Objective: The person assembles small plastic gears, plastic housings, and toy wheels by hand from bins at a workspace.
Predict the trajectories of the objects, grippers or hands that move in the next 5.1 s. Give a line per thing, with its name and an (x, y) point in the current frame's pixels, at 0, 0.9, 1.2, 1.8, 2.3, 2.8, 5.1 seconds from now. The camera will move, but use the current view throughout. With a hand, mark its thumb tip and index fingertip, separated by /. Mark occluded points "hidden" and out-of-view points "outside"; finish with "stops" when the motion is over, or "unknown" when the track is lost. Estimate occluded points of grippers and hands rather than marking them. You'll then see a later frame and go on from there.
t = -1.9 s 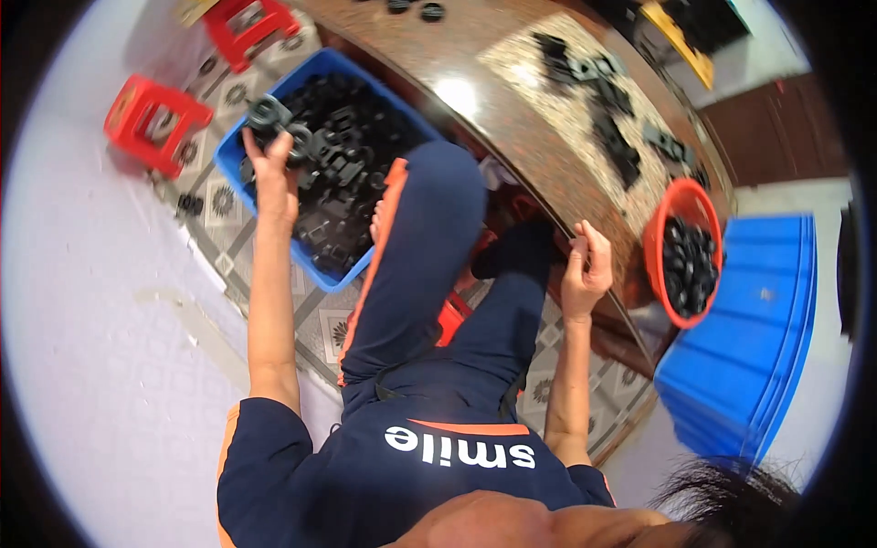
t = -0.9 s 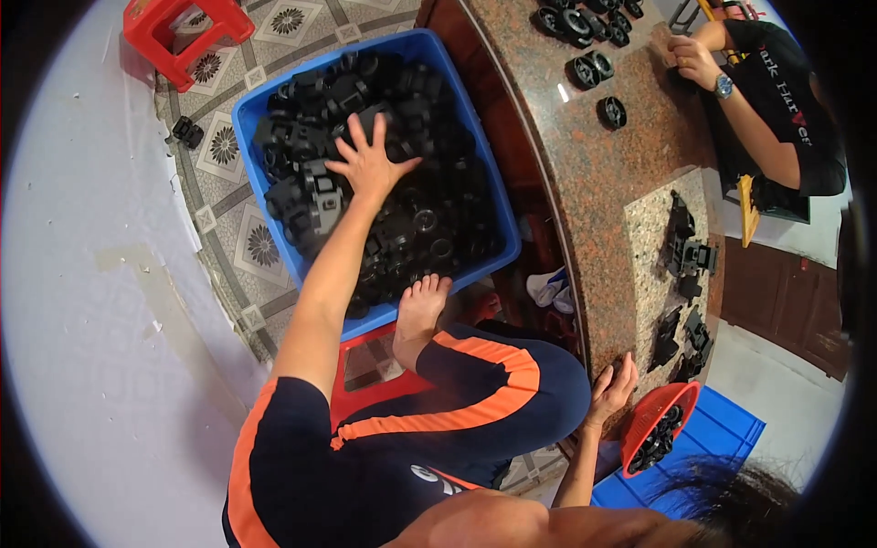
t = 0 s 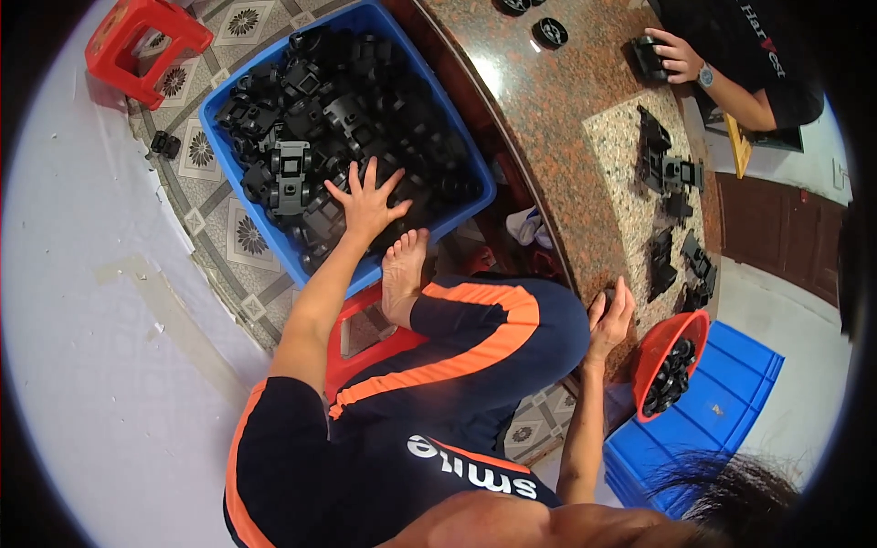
dark plastic toy chassis: (660, 263) (660, 263) (660, 263) (649, 257) (625, 313) (628, 327) (651, 298)
black toy wheel: hidden hidden hidden (699, 364) (652, 357) (652, 351) (684, 294)
left hand: (407, 205)/(399, 176) (402, 183)/(407, 152) (639, 240)/(667, 202) (640, 270)/(673, 256) (660, 316)/(650, 288) (661, 338)/(647, 298) (662, 341)/(670, 252)
right hand: (604, 294)/(623, 277) (606, 304)/(624, 298) (682, 379)/(688, 378) (694, 363)/(707, 361) (661, 367)/(667, 347) (657, 356)/(666, 345) (657, 340)/(656, 304)

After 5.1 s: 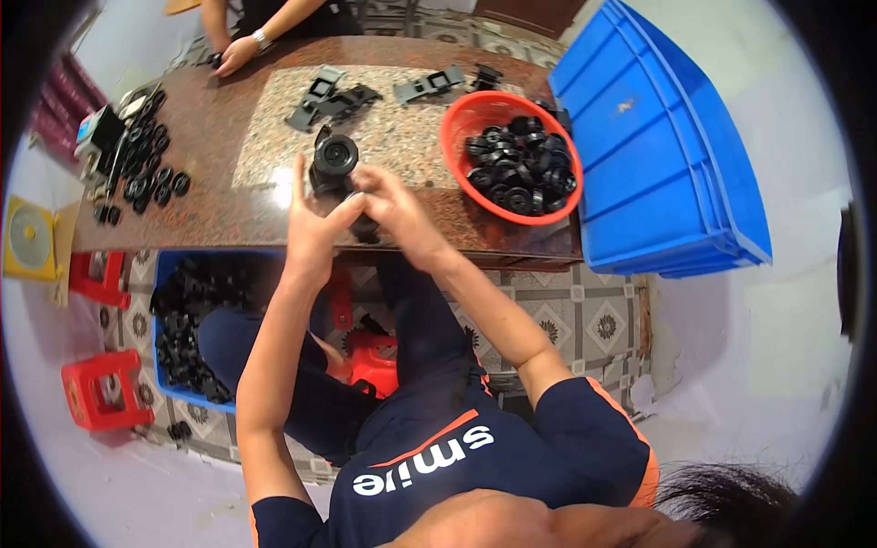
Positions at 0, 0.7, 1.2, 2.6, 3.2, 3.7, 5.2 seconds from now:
dark plastic toy chassis: (337, 189) (323, 234) (365, 215) (363, 218) (360, 218) (371, 223) (347, 216)
black toy wheel: hidden hidden hidden (377, 196) (383, 187) (379, 195) (342, 182)
left hand: (355, 198)/(303, 160) (261, 184)/(359, 167) (374, 223)/(356, 172) (399, 230)/(355, 169) (395, 224)/(352, 171) (384, 207)/(363, 170) (342, 178)/(315, 171)
right hand: (362, 200)/(359, 179) (368, 251)/(353, 197) (465, 141)/(478, 136) (384, 192)/(384, 176) (390, 181)/(391, 167) (385, 196)/(384, 163) (369, 227)/(367, 212)

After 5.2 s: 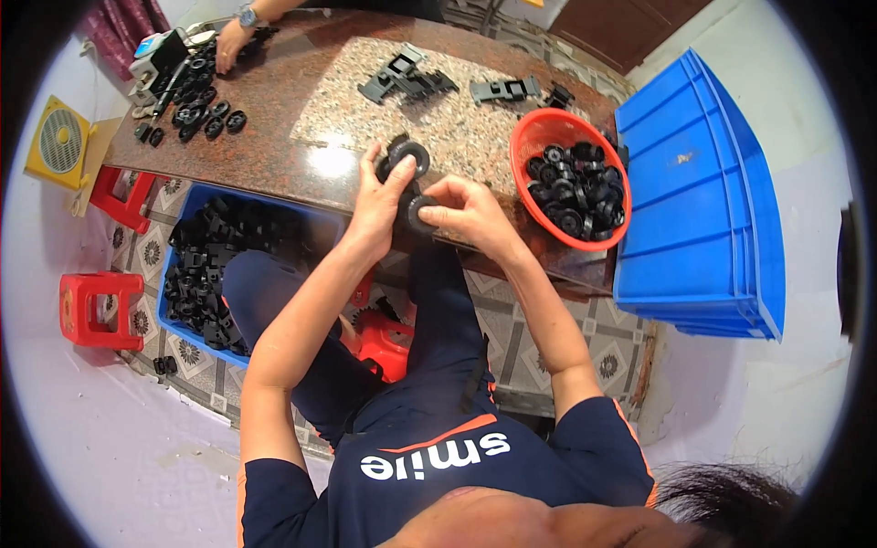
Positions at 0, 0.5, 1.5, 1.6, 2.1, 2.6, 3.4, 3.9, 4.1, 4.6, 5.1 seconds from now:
dark plastic toy chassis: (406, 195) (431, 156) hidden hidden hidden hidden hidden hidden hidden hidden hidden
dark plastic toy chassis: (429, 85) (429, 85) (385, 185) (398, 177) (422, 176) (423, 186) (424, 193) (424, 188) (426, 187) (433, 200) (424, 197)
black toy wheel: (408, 160) (440, 122) hidden hidden hidden hidden hidden hidden hidden hidden hidden
black toy wheel: (423, 214) (444, 189) hidden hidden hidden hidden hidden hidden hidden hidden hidden
black toy wheel: hidden hidden hidden hidden (557, 156) (444, 165) (446, 173) (444, 171) (453, 168) (453, 170) (430, 156)
left hand: (413, 156)/(382, 144) (448, 191)/(401, 113) (385, 153)/(404, 149) (408, 151)/(414, 147) (445, 186)/(410, 134) (447, 207)/(415, 135) (458, 210)/(431, 140) (453, 192)/(428, 141) (454, 192)/(429, 141) (454, 190)/(436, 140) (431, 167)/(429, 155)
right hand: (427, 211)/(426, 196) (443, 179)/(446, 131) (475, 199)/(464, 167) (537, 162)/(530, 141) (566, 162)/(568, 150) (458, 169)/(455, 148) (461, 173)/(463, 157) (457, 173)/(459, 154) (468, 169)/(471, 153) (464, 172)/(465, 143) (520, 149)/(521, 133)

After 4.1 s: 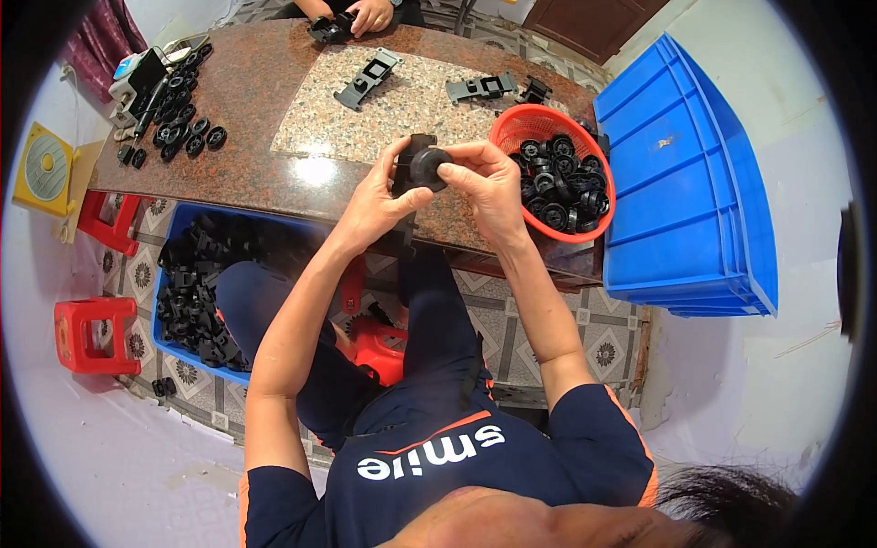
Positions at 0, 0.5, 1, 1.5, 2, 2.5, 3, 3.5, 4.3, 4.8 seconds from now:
dark plastic toy chassis: (407, 189) (415, 202) (410, 199) (388, 182) (392, 180) (392, 175) (384, 216) (436, 215) (429, 209) (422, 234)
black toy wheel: (430, 169) (431, 171) (408, 159) (375, 145) (383, 143) (372, 144) hidden hidden hidden hidden
black toy wheel: hidden hidden hidden (493, 142) (412, 195) (415, 191) hidden hidden hidden hidden
black toy wheel: hidden hidden hidden hidden hidden hidden hidden (518, 185) (450, 188) (436, 198)
left hand: (434, 192)/(405, 143) (433, 190)/(412, 142) (409, 169)/(407, 158) (379, 150)/(372, 147) (403, 163)/(358, 140) (416, 183)/(361, 131) (327, 165)/(429, 167) (438, 210)/(433, 177) (450, 214)/(429, 174) (436, 199)/(432, 181)
right hand: (446, 168)/(448, 152) (442, 171)/(441, 142) (498, 144)/(498, 128) (501, 142)/(502, 130) (419, 192)/(408, 175) (422, 188)/(397, 185) (450, 250)/(434, 192) (521, 192)/(516, 177) (456, 188)/(460, 175) (448, 194)/(442, 160)

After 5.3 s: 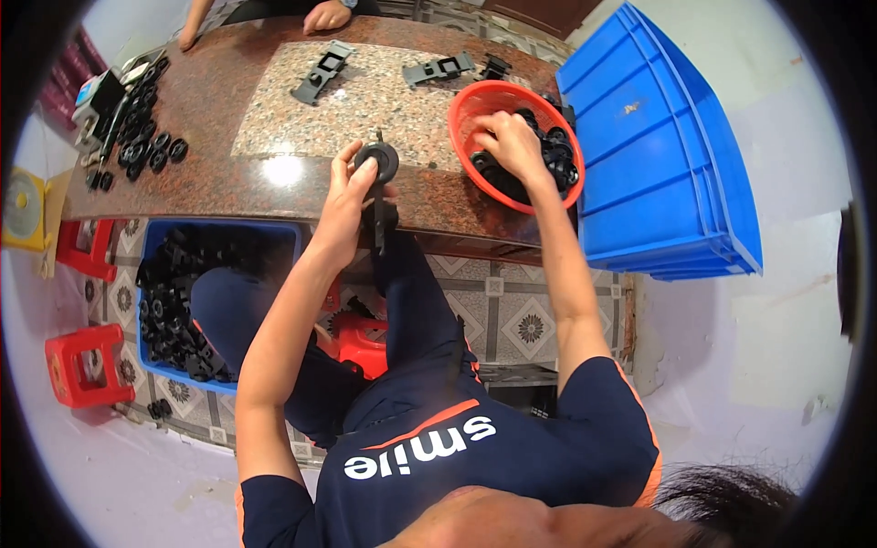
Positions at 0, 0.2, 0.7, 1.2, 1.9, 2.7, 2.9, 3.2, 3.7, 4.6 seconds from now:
dark plastic toy chassis: (378, 199) (364, 185) (354, 184) (358, 177) (396, 129) hidden hidden hidden hidden hidden
gray plastic toy chassis: (322, 73) (322, 73) (322, 73) (322, 73) (322, 73) (331, 77) (324, 95) (346, 141) (367, 194) (372, 189)
black toy wheel: (375, 163) (353, 150) (338, 147) (349, 145) (421, 120) hidden hidden hidden hidden hidden
black toy wheel: hidden hidden (486, 166) (379, 194) (408, 179) hidden hidden hidden hidden hidden
black toy wheel: hidden hidden hidden hidden hidden hidden hidden hidden (477, 112) (387, 173)
left hand: (373, 162)/(365, 148) (351, 147)/(346, 142) (335, 144)/(329, 142) (345, 146)/(329, 139) (416, 178)/(349, 117) (217, 256)/(184, 246) (254, 177)/(213, 132) (374, 152)/(335, 95) (385, 183)/(353, 148) (401, 199)/(360, 144)
right hand: (473, 139)/(474, 131) (483, 157)/(485, 147) (479, 158)/(491, 151) (385, 186)/(382, 174) (420, 165)/(392, 146) (351, 62)/(384, 43) (333, 83)/(349, 65) (450, 99)/(448, 94) (477, 116)/(476, 106) (407, 171)/(396, 152)

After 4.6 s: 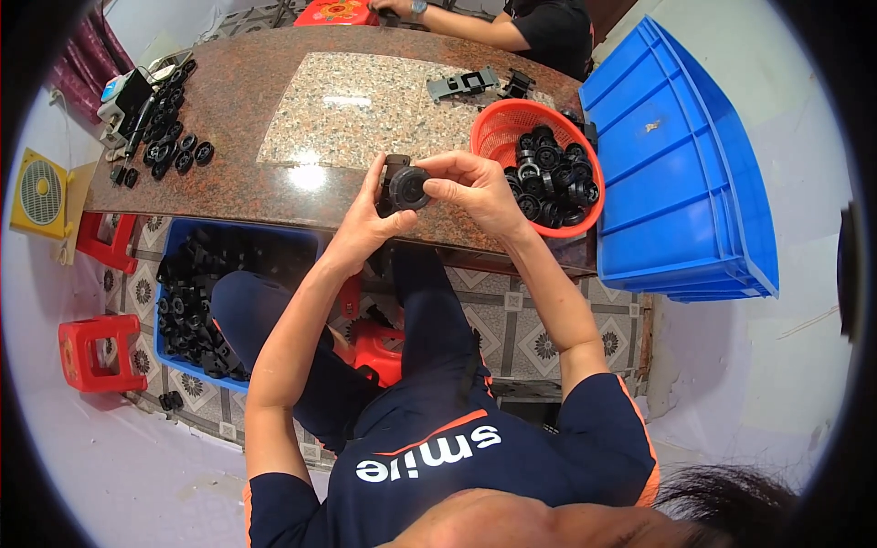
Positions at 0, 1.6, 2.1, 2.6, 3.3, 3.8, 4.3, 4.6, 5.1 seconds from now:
gray plastic toy chassis: (393, 203) (393, 201) (378, 196) (382, 187) (385, 181) (389, 186) (344, 190) (381, 207) (398, 210)
black toy wheel: (408, 188) (395, 165) (375, 157) (376, 154) (377, 147) (380, 154) hidden hidden hidden
black toy wheel: hidden (507, 188) (496, 174) (470, 167) (408, 202) (412, 212) hidden hidden hidden
black toy wheel: hidden hidden hidden hidden hidden hidden hidden (511, 151) (433, 183)
left hand: (421, 214)/(382, 157) (392, 164)/(405, 169) (369, 156)/(383, 165) (371, 151)/(379, 157) (396, 168)/(377, 148) (412, 192)/(365, 152) (363, 177)/(345, 167) (403, 193)/(360, 169) (422, 209)/(370, 165)
right hand: (428, 187)/(417, 167) (505, 187)/(505, 175) (504, 164)/(500, 163) (479, 153)/(473, 142) (406, 189)/(405, 180) (413, 199)/(387, 199) (395, 243)/(389, 201) (508, 154)/(534, 156) (449, 178)/(439, 159)

